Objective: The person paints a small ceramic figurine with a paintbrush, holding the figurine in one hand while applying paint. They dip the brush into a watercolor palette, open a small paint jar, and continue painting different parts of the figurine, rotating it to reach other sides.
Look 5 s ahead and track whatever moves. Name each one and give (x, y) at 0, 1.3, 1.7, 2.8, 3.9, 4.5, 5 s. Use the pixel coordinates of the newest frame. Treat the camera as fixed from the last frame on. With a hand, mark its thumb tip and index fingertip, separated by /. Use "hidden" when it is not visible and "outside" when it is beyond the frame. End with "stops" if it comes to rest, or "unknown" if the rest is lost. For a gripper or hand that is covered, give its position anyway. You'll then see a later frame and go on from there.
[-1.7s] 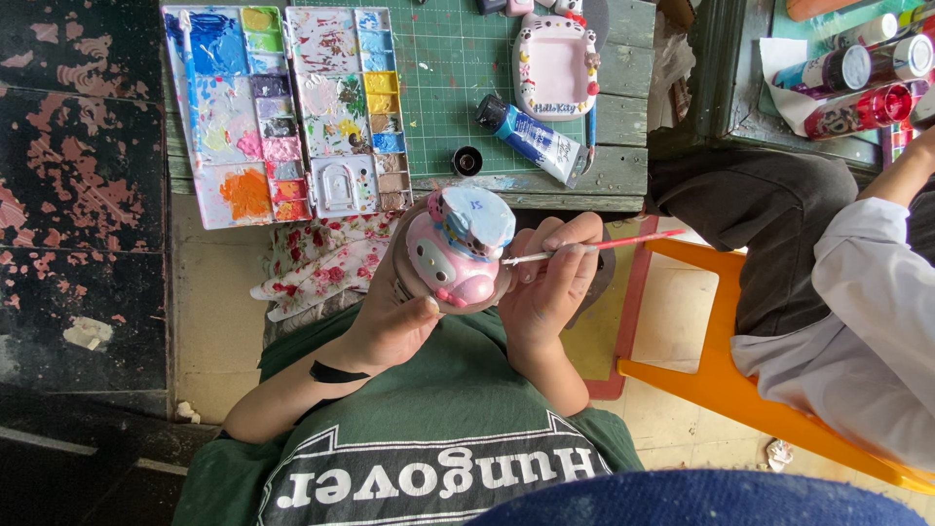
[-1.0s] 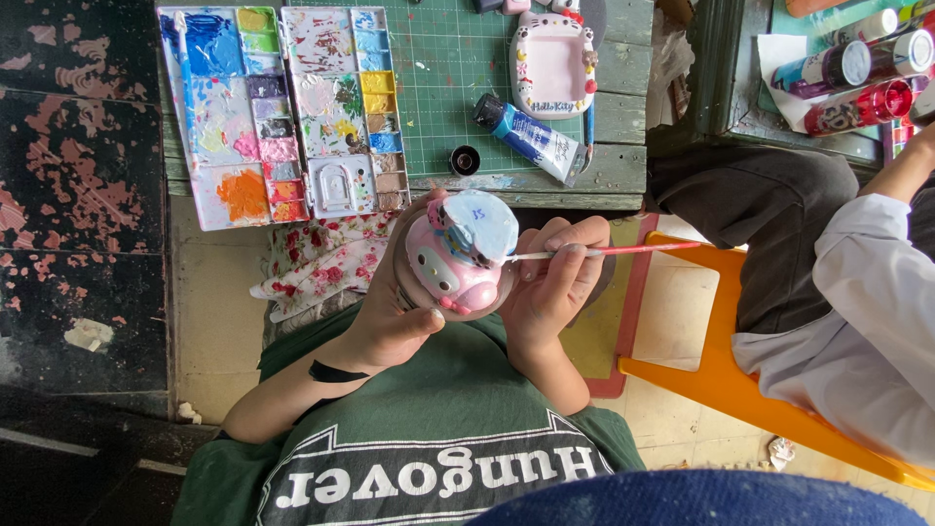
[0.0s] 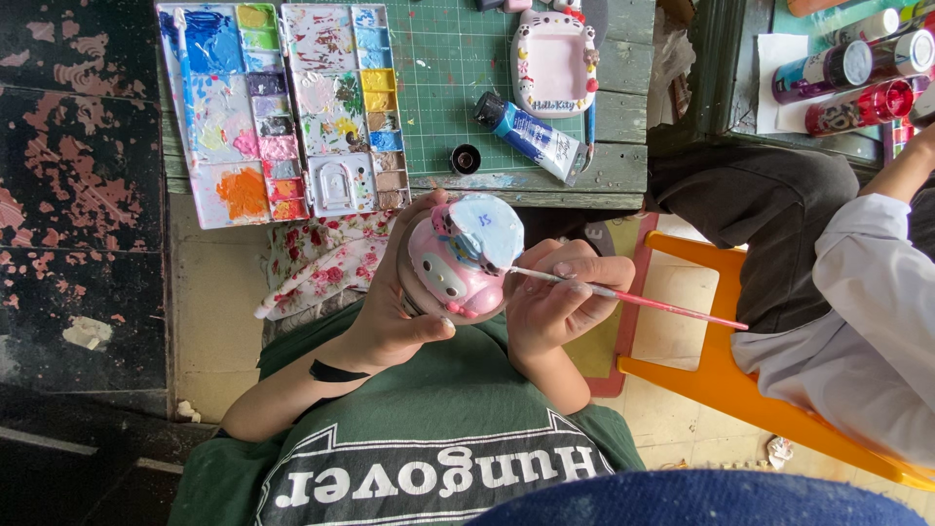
thin red-handled paintbrush: (625, 297) (630, 302) (633, 304) (620, 275) (621, 274) (621, 278) (623, 282)
left hand: (446, 331)/(435, 194) (448, 334)/(432, 196) (444, 333)/(432, 195) (435, 315)/(460, 204) (438, 324)/(468, 195) (433, 321)/(462, 200) (441, 329)/(461, 198)

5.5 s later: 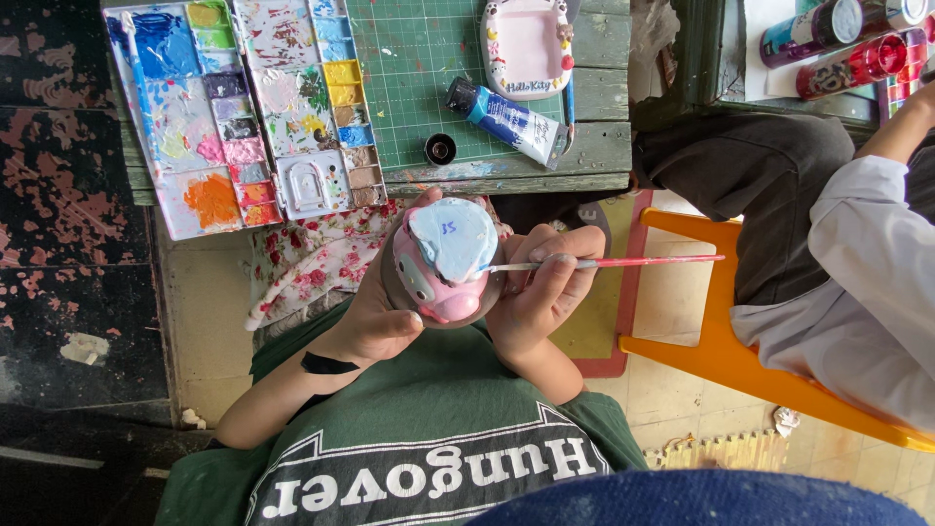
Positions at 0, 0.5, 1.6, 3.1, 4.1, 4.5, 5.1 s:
pink, blue and brown ceramic figurine: (443, 262) (436, 238) (406, 234) (438, 247) (419, 258) stops
thin red-handled paintbrush: (603, 263) (615, 254) (605, 233) (614, 284) (639, 325) (629, 330) (636, 327)
left hand: (417, 324)/(435, 194) (361, 260)/(451, 226) (374, 271)/(419, 191) (397, 264)/(442, 199) (464, 322)/(412, 206) (465, 320)/(395, 203) (467, 316)/(385, 201)
right hand: (567, 256)/(547, 257) (598, 245)/(568, 245) (578, 238)/(557, 239) (565, 280)/(566, 258) (555, 295)/(550, 267) (560, 310)/(543, 280) (565, 304)/(545, 276)

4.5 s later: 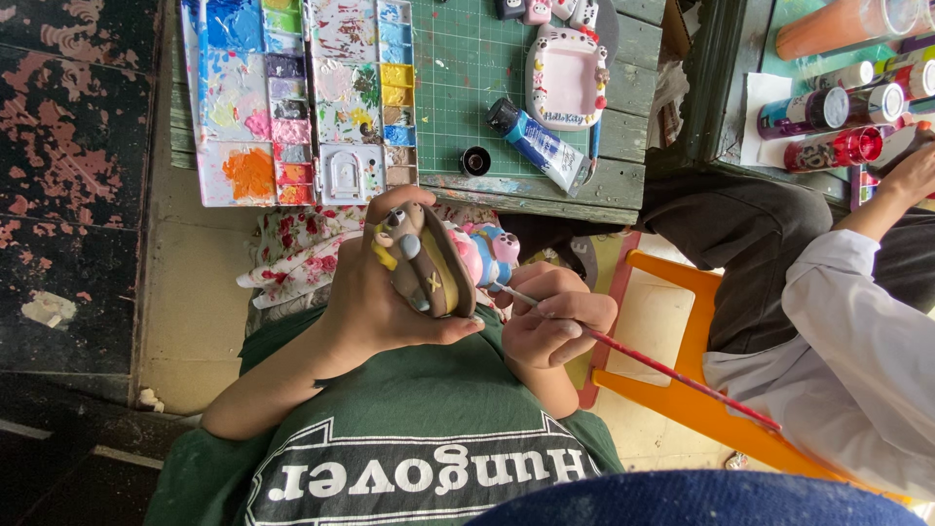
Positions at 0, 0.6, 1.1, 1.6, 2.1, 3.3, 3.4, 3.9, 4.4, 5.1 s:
thin red-handled paintbrush: (636, 354) (642, 352) (646, 352) (657, 333) (656, 335) (660, 326) (661, 329) (662, 326) (662, 313) (652, 294)
right hand: (574, 327)/(558, 297) (578, 322)/(559, 295) (572, 321)/(554, 296) (577, 313)/(554, 298) (573, 313)/(550, 296) (576, 309)/(550, 298) (573, 311)/(549, 298) (579, 307)/(555, 293) (579, 294)/(554, 280) (592, 281)/(558, 273)

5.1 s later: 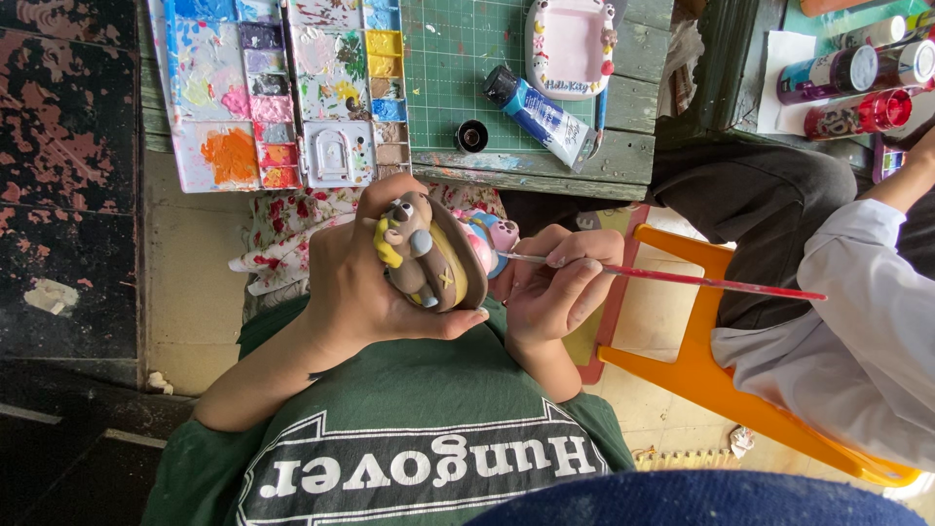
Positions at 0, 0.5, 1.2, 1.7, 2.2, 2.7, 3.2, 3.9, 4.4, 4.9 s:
thin red-handled paintbrush: (660, 276) (660, 319) (651, 321) (656, 325) (672, 295) (668, 296) (668, 286) (666, 273) (665, 288) (666, 325)
right hand: (597, 263)/(561, 254) (583, 292)/(553, 274) (576, 289)/(555, 271) (576, 292)/(554, 275) (592, 288)/(562, 275) (582, 285)/(558, 273) (583, 280)/(557, 266) (586, 262)/(558, 252) (589, 282)/(557, 272) (566, 300)/(549, 281)

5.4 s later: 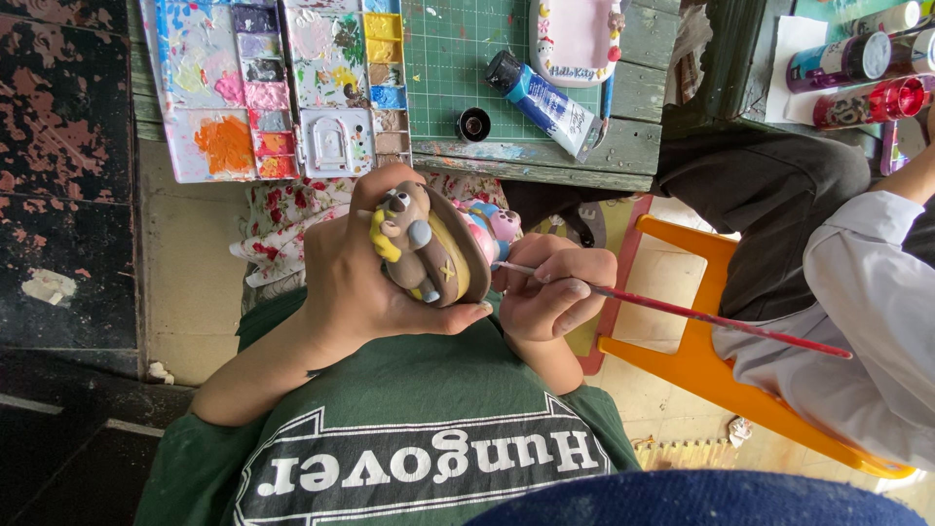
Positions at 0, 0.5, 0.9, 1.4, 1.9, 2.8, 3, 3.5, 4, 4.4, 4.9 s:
pink, blue and brown ceramic figurine: (441, 244) (444, 246) (429, 232) (408, 198) (401, 184) (405, 183) (416, 191) (418, 209) stops
thin red-handled paintbrush: (672, 308) (675, 276) (670, 288) (625, 264) (603, 230) (597, 242) (601, 253) (609, 248) (605, 254) stops
left hand: (488, 308)/(418, 194) (486, 310)/(417, 192) (464, 298)/(410, 174) (433, 257)/(414, 170) (342, 184)/(411, 129) (424, 216)/(397, 139) (435, 227)/(403, 158) (444, 239)/(400, 169) (453, 239)/(400, 170) stops
right hand: (579, 287)/(558, 269) (605, 273)/(567, 260) (652, 279)/(617, 258) (609, 239)/(602, 226) (589, 219)/(571, 217) (551, 227)/(544, 221) (543, 240)/(538, 231) (533, 240)/(524, 233) (530, 250)/(519, 238) stops

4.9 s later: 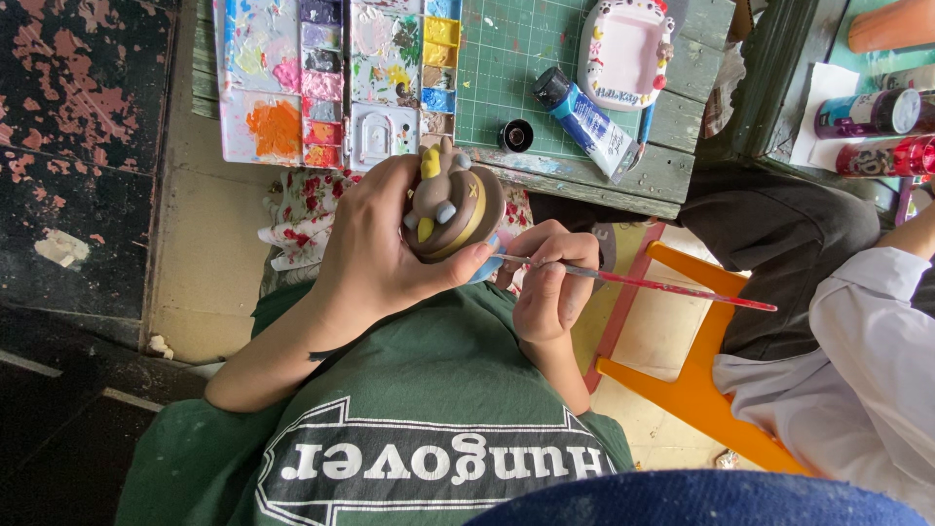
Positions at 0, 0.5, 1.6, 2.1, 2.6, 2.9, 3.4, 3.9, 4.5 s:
left hand: (483, 250)/(438, 176) (485, 249)/(444, 170) (486, 251)/(445, 169) (486, 250)/(445, 172) (485, 251)/(440, 176) (484, 250)/(439, 174) (483, 250)/(439, 175) (483, 251)/(442, 171) (461, 254)/(437, 158)
right hand: (555, 266)/(541, 253) (560, 264)/(553, 252) (547, 269)/(547, 255) (570, 267)/(553, 256) (561, 264)/(542, 256) (558, 265)/(541, 256) (558, 265)/(541, 255) (570, 263)/(553, 253) (627, 241)/(616, 224)

